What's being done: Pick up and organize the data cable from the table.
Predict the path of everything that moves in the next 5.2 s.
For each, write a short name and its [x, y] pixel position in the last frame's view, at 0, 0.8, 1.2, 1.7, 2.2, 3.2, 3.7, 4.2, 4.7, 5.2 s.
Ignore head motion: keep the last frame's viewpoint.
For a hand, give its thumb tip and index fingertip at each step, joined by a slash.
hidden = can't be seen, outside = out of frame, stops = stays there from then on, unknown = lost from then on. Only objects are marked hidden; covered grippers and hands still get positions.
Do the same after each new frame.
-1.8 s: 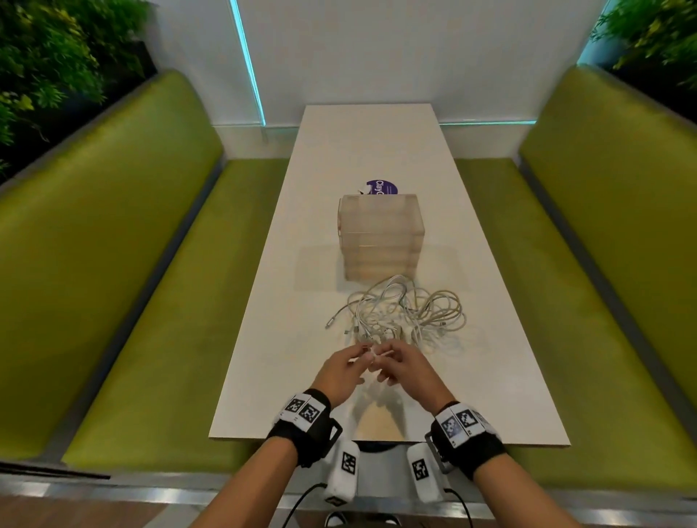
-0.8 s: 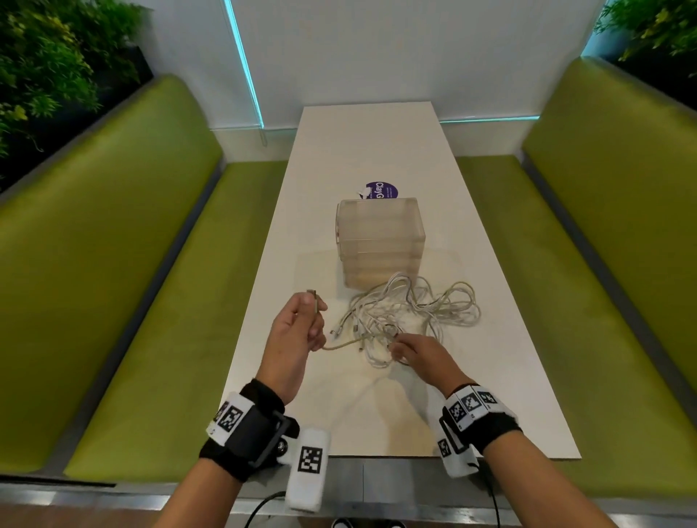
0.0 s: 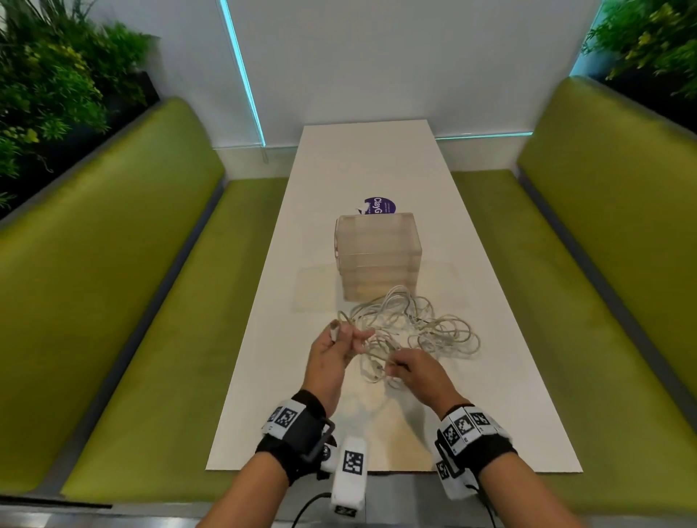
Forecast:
tangle of white data cables: [412, 330] [403, 331] [408, 336] [410, 335] [413, 338] [414, 342] [406, 353] stops
bunch of beige and white USB cables: [359, 342] [373, 374] [337, 356] [384, 353] [301, 306] [353, 335] [343, 423] [341, 467] [343, 437] [343, 452]
left hand: [347, 325]/[360, 339] [384, 344]/[383, 361] [339, 319]/[347, 334] [391, 347]/[392, 355] [310, 305]/[308, 321] [347, 341]/[340, 351] [364, 423]/[354, 431] [360, 437]/[350, 470] [298, 365]/[307, 378] [283, 369]/[291, 378]
right hand: [389, 371]/[392, 379] [396, 362]/[396, 368] [408, 353]/[401, 356] [387, 364]/[381, 363] [411, 355]/[408, 359] [411, 361]/[401, 357] [366, 437]/[360, 411] [359, 470]/[349, 425] [391, 495]/[348, 438] [368, 370]/[347, 358]

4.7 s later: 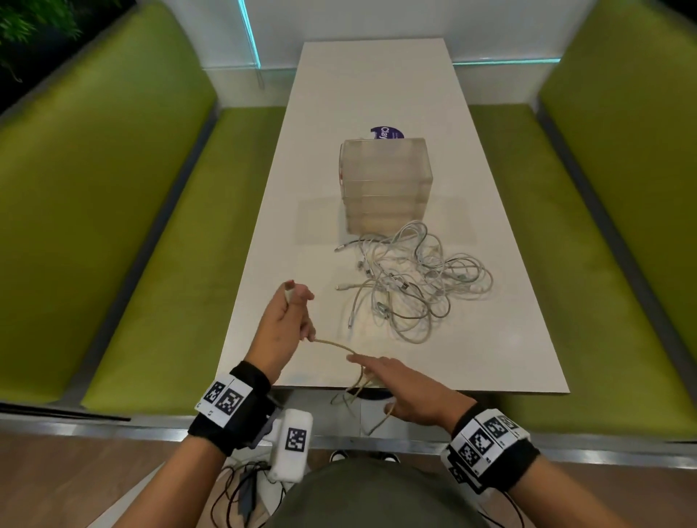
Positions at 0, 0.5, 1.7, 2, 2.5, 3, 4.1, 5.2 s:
tangle of white data cables: [414, 278] [414, 278] [421, 260] [425, 256] [434, 255] [435, 257] [421, 245] [399, 239]
bunch of beige and white USB cables: [346, 355] [346, 367] [337, 354] [342, 355] [359, 334] [360, 334] [357, 307] [333, 305]
left hand: [302, 285]/[312, 299] [287, 290]/[295, 299] [323, 302]/[336, 310] [334, 302]/[346, 311] [341, 268]/[356, 269] [348, 266]/[360, 272] [350, 229]/[361, 253] [319, 225]/[320, 241]
right hand: [389, 407]/[350, 358] [371, 298]/[350, 286] [372, 294]/[358, 288] [370, 276]/[373, 277] [353, 315]/[362, 312] [353, 307]/[359, 308] [374, 280]/[375, 289] [398, 281]/[396, 290]

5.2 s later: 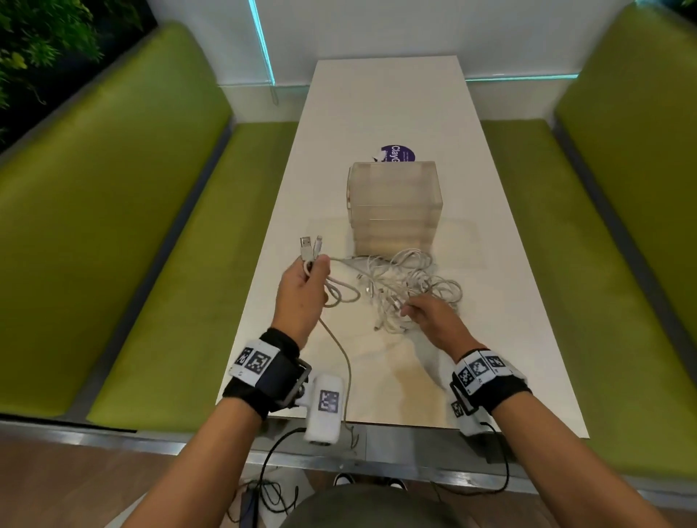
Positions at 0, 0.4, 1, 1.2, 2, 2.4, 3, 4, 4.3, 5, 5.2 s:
tangle of white data cables: [403, 283] [391, 289] [397, 294] [394, 295] [397, 290] [397, 294] [403, 288] [404, 307] [404, 307] [404, 297] [400, 299]
bunch of beige and white USB cables: [335, 340] [356, 373] [343, 352] [333, 361] [353, 365] [329, 370] [344, 377] [331, 399] [331, 399] [327, 385] [338, 380]
left hand: [323, 256]/[323, 272] [390, 309]/[382, 307] [330, 267]/[331, 276] [331, 280]/[330, 292] [370, 297]/[364, 315] [336, 301]/[330, 316] [358, 353]/[342, 363] [323, 316]/[337, 326] [321, 314]/[333, 326] [328, 315]/[336, 321] [354, 314]/[352, 318]
right hand: [405, 310]/[403, 318] [386, 321]/[379, 322] [409, 318]/[407, 326] [403, 312]/[400, 322] [392, 310]/[393, 312] [402, 313]/[408, 305] [382, 335]/[382, 335] [365, 443]/[363, 424] [371, 445]/[362, 407] [411, 331]/[408, 327] [389, 324]/[385, 316]

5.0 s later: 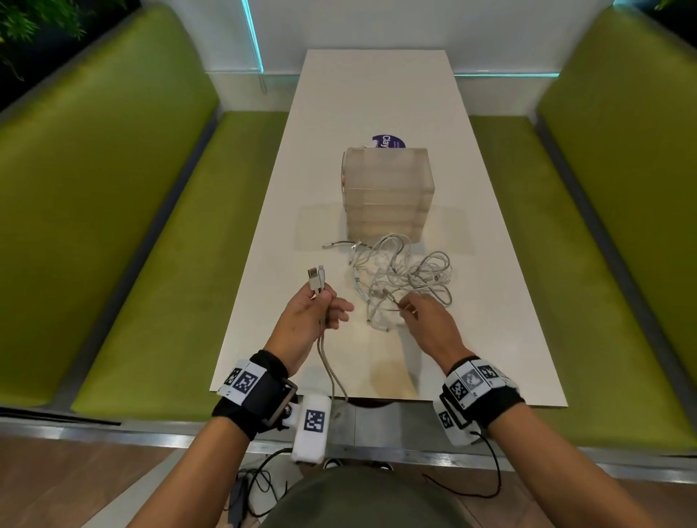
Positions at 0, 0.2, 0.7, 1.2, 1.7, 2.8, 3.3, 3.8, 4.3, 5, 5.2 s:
tangle of white data cables: [399, 274] [398, 271] [404, 267] [399, 277] [400, 268] [386, 277] [379, 286] [380, 284] [381, 294] [382, 300] [385, 300]
bunch of beige and white USB cables: [326, 357] [336, 353] [353, 347] [316, 329] [345, 334] [337, 334] [325, 337] [340, 331] [339, 329] [331, 333] [314, 330]
left hand: [326, 291]/[334, 297] [351, 291]/[349, 295] [363, 281]/[373, 283] [274, 243]/[282, 248] [365, 266]/[374, 275] [356, 268]/[355, 281] [343, 268]/[339, 280] [355, 263]/[351, 270] [369, 271]/[360, 274] [358, 270]/[352, 278] [325, 251]/[321, 269]
right hand: [403, 311]/[400, 307] [384, 301]/[380, 293] [365, 299]/[369, 297] [402, 290]/[403, 305] [363, 288]/[366, 304] [373, 279]/[373, 296] [374, 284]/[370, 297] [373, 289]/[373, 295] [373, 279]/[372, 293] [376, 278]/[375, 287] [393, 289]/[397, 295]

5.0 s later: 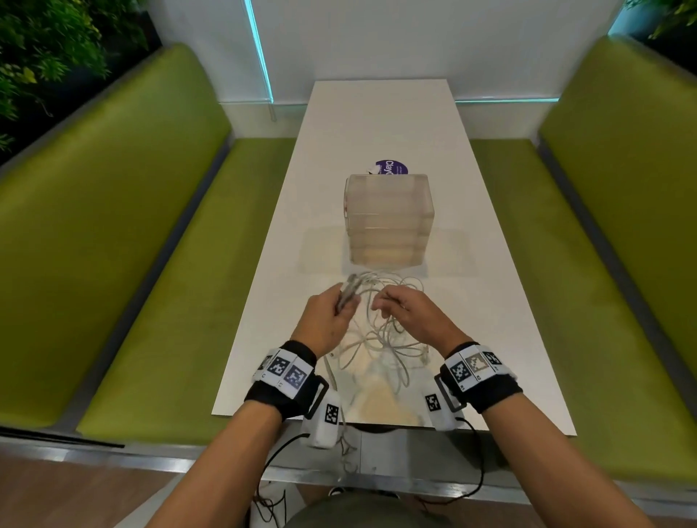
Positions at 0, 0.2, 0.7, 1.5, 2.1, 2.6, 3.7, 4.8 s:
tangle of white data cables: [381, 324] [385, 325] [385, 323] [394, 326] [393, 316] [397, 325] [397, 325] [398, 313]
bunch of beige and white USB cables: [331, 357] [314, 355] [342, 347] [311, 351] [337, 353] [327, 391] [325, 394] [316, 387]
left hand: [358, 294]/[353, 302] [326, 276]/[322, 294] [374, 295]/[364, 314] [339, 306]/[324, 320] [367, 354]/[368, 330] [329, 317]/[336, 330] [325, 314]/[336, 325] [310, 317]/[319, 323]
right hand: [377, 301]/[375, 312] [394, 313]/[398, 318] [376, 310]/[371, 316] [407, 286]/[400, 280] [369, 326]/[362, 317] [360, 426]/[356, 402] [365, 427]/[355, 437] [381, 352]/[361, 334]

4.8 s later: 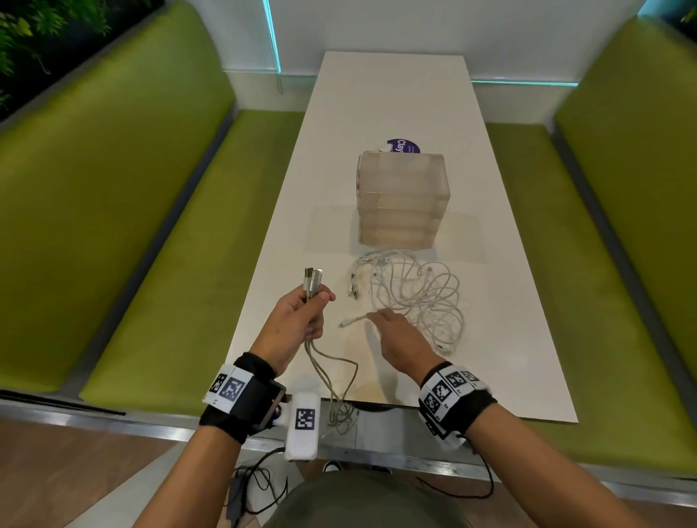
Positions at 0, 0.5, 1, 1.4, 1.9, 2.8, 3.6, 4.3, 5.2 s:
tangle of white data cables: [409, 295] [413, 292] [421, 293] [422, 294] [411, 291] [404, 288] [406, 308] [396, 293] [395, 297]
bunch of beige and white USB cables: [327, 365] [326, 359] [350, 353] [350, 354] [321, 343] [341, 344] [355, 347] [313, 334] [321, 336]
left hand: [322, 295]/[331, 301] [314, 289]/[326, 300] [340, 287]/[362, 289] [338, 286]/[354, 286] [272, 260]/[285, 269] [329, 267]/[341, 282] [375, 289]/[379, 296] [305, 258]/[310, 270] [318, 265]/[319, 278]
right hand: [388, 333]/[369, 314] [377, 307]/[376, 309] [354, 304]/[349, 312] [354, 299]/[350, 308] [372, 319]/[375, 336] [363, 305]/[367, 322] [374, 298]/[376, 317] [397, 287]/[393, 293] [390, 285]/[393, 285]

